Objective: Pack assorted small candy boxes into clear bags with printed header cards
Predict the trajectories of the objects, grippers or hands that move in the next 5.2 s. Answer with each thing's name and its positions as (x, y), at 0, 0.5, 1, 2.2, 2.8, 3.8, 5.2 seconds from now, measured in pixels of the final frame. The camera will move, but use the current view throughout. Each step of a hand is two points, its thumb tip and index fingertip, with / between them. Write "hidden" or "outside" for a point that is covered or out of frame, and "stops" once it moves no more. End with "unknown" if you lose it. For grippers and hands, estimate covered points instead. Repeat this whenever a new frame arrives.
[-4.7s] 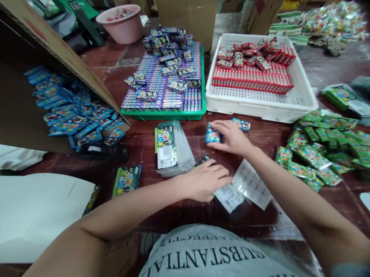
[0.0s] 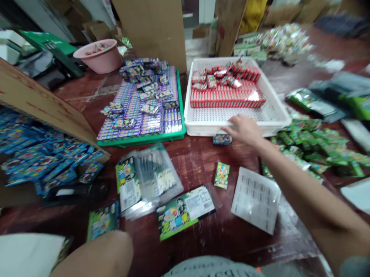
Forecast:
row of red candy boxes: (209, 102) (209, 102) (209, 102) (208, 106) (215, 107) (219, 152) (221, 155)
right hand: (222, 129)/(227, 125) (231, 105)/(240, 91) (207, 111)/(209, 96) (224, 113)/(216, 96) (240, 125)/(231, 92) (249, 183)/(252, 147) unknown

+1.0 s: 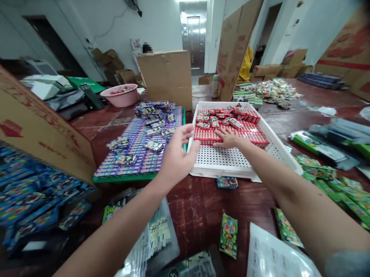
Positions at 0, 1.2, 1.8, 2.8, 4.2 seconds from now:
row of red candy boxes: (209, 138) (213, 142) (222, 154) (228, 203) (230, 207)
left hand: (201, 145)/(200, 131) (198, 149)/(201, 137) (195, 167)/(196, 137) (245, 257)/(239, 235) (196, 223)/(201, 214)
right hand: (212, 147)/(215, 132) (230, 150)/(221, 133) (250, 177)/(237, 140) (270, 256)/(266, 199) unknown

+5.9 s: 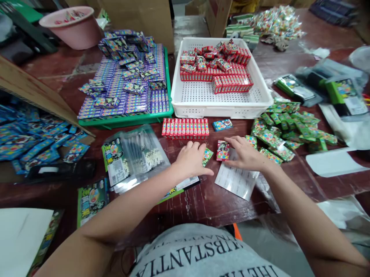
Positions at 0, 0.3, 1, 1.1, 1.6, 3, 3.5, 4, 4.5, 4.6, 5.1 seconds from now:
clear bag with printed card: (176, 189) (176, 189) (163, 191) (164, 189) (170, 189) (182, 168) (183, 179) (180, 176) (179, 181) (183, 188) (197, 189)
green candy box: (206, 157) (212, 168) (213, 167) (211, 165) (206, 177) hidden hidden hidden hidden hidden hidden
red candy box: (223, 151) (231, 153) (201, 165) (200, 165) (194, 181) hidden hidden hidden hidden hidden hidden
left hand: (209, 171)/(205, 149) (205, 165)/(219, 167) (171, 203)/(172, 177) (173, 202)/(173, 176) (176, 204)/(177, 175) (190, 183)/(184, 153) (180, 176)/(177, 161) unknown
right hand: (226, 164)/(223, 140) (236, 166)/(228, 143) (208, 184)/(200, 150) (206, 182)/(198, 151) (200, 195)/(184, 173) (202, 171)/(192, 148) (195, 171)/(189, 167) (193, 169)/(190, 161) (190, 167)/(189, 170) (191, 165)/(192, 169) (220, 165)/(215, 163)

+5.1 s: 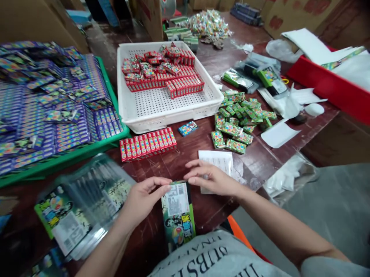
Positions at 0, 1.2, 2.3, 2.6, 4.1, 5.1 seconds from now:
clear bag with printed card: (177, 215) (185, 204) (179, 205) (170, 226) (169, 226) (162, 232)
left hand: (171, 187)/(171, 185) (203, 153)/(198, 158) (180, 166)/(181, 162) (169, 188)/(173, 185) (170, 213)/(162, 188) (153, 201)/(154, 199)
right hand: (194, 178)/(189, 177) (225, 149)/(226, 156) (226, 150)/(229, 129) (177, 186)/(175, 157) (187, 185)/(196, 162) (178, 195)/(178, 172)

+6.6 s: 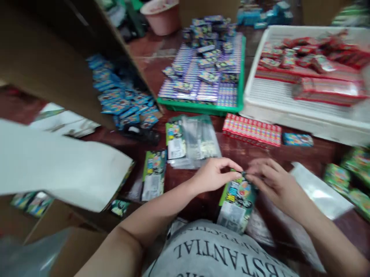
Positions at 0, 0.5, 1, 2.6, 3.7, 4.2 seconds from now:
clear bag with printed card: (237, 202) (143, 173) (169, 164) stops
clear bag with printed card: hidden (169, 139) (190, 163) (238, 181) stops
blue candy box: (298, 140) (298, 140) (298, 140) (298, 140) (306, 187) (275, 175)
left hand: (240, 175)/(242, 171) (164, 182)/(146, 164) (174, 162)/(176, 155) (205, 112)/(207, 106) unknown
right hand: (249, 178)/(247, 170) (153, 149)/(153, 148) (193, 190)/(186, 172) (305, 139)/(309, 132) (309, 170)/(313, 181) (269, 182)/(283, 159)

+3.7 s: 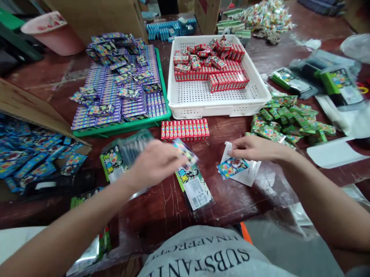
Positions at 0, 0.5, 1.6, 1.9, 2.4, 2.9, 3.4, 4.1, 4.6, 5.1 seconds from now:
clear bag with printed card: (193, 185) (193, 185) (191, 187) (190, 184) (171, 191) (171, 195) (177, 190) (180, 187) (189, 186) (189, 186)
blue candy box: (232, 166) (217, 165) (212, 158) (207, 164) (204, 169) (197, 181) (196, 181) hidden hidden hidden
purple candy box: hidden (203, 176) (222, 162) (217, 164) (214, 170) (211, 176) (207, 183) hidden hidden hidden
red candy box: hidden hidden hidden hidden hidden hidden hidden hidden (206, 129) (227, 152)
green candy box: hidden hidden hidden hidden (273, 155) (273, 155) (273, 155) (273, 155) (272, 150) (290, 167)
right hand: (228, 153)/(235, 159) (215, 173)/(217, 148) (215, 170)/(214, 139) (212, 180)/(198, 150) (208, 183)/(199, 159) (203, 197)/(191, 175) (211, 200)/(197, 170) (203, 200)/(199, 178) (270, 156)/(274, 142) (279, 174)/(290, 150)

